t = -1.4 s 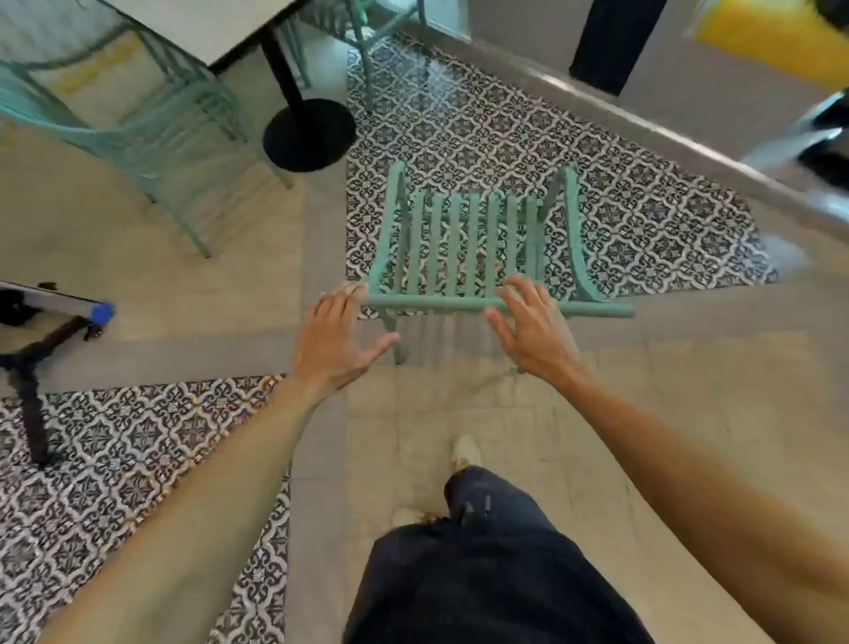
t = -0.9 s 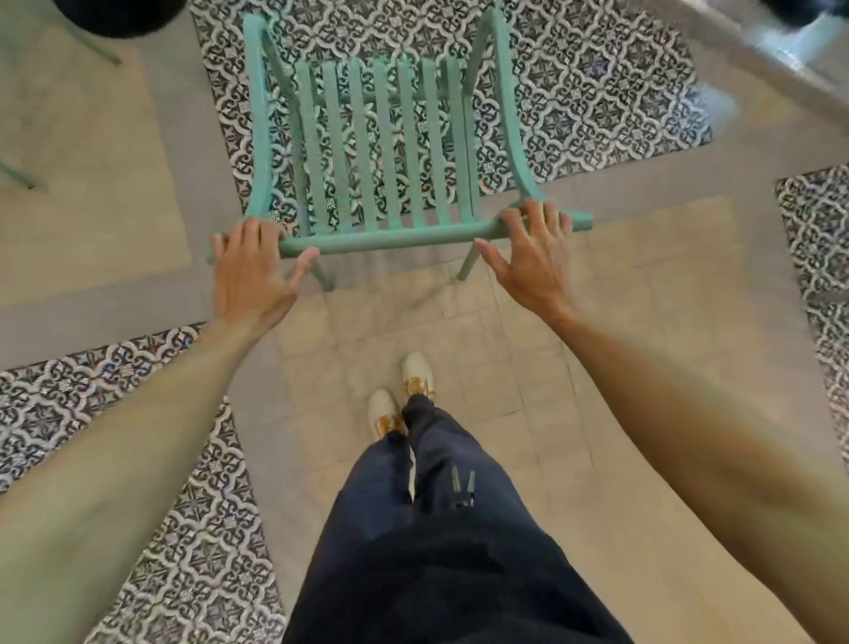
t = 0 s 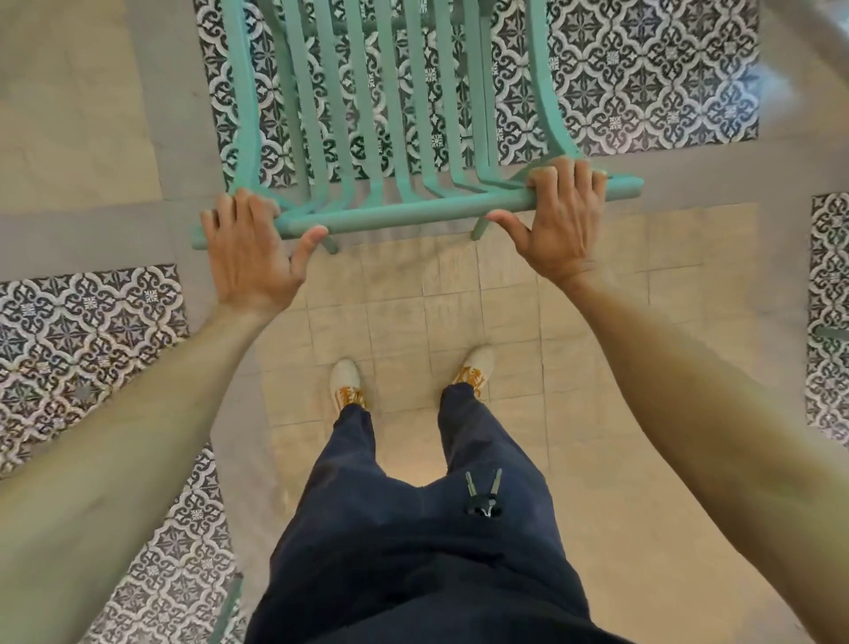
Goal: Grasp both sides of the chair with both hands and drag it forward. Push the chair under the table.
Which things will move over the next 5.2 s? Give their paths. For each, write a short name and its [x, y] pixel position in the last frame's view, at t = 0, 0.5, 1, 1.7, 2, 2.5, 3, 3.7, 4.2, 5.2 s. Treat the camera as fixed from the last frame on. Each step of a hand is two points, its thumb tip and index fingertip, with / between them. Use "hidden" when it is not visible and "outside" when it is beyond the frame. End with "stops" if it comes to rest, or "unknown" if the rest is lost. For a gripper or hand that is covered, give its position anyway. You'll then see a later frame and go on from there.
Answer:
mint green slatted armchair: [395, 135] [464, 5] outside outside outside outside outside outside outside outside
left hand: [314, 219]/[267, 218] [382, 105]/[330, 117] outside outside outside outside outside outside outside outside
right hand: [495, 200]/[538, 189] [560, 62]/[602, 43] outside outside outside outside outside outside outside outside

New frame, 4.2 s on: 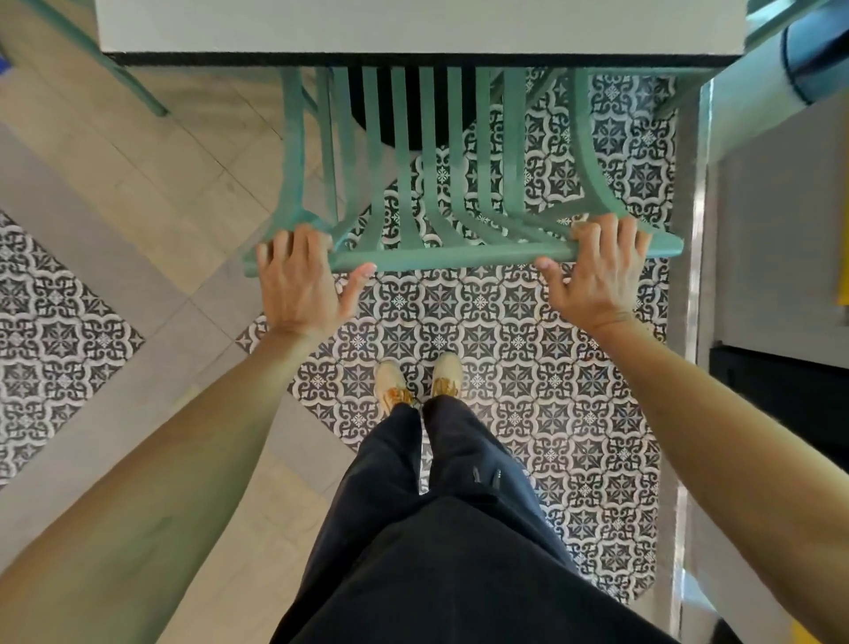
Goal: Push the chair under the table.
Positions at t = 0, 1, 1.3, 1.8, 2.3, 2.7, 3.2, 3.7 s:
mint green slatted armchair: [440, 177] [437, 181] [434, 182] [416, 185] [412, 185] [419, 182] stops
left hand: [363, 253]/[321, 248] [363, 255]/[320, 249] [362, 256]/[317, 250] [335, 257]/[290, 248] [326, 253]/[283, 246] [335, 253]/[290, 245] stops
right hand: [551, 245]/[584, 239] [547, 245]/[581, 241] [544, 247]/[579, 242] [516, 257]/[551, 255] [509, 258]/[543, 254] [516, 254]/[552, 252] [521, 254]/[555, 252] [520, 255]/[555, 245]

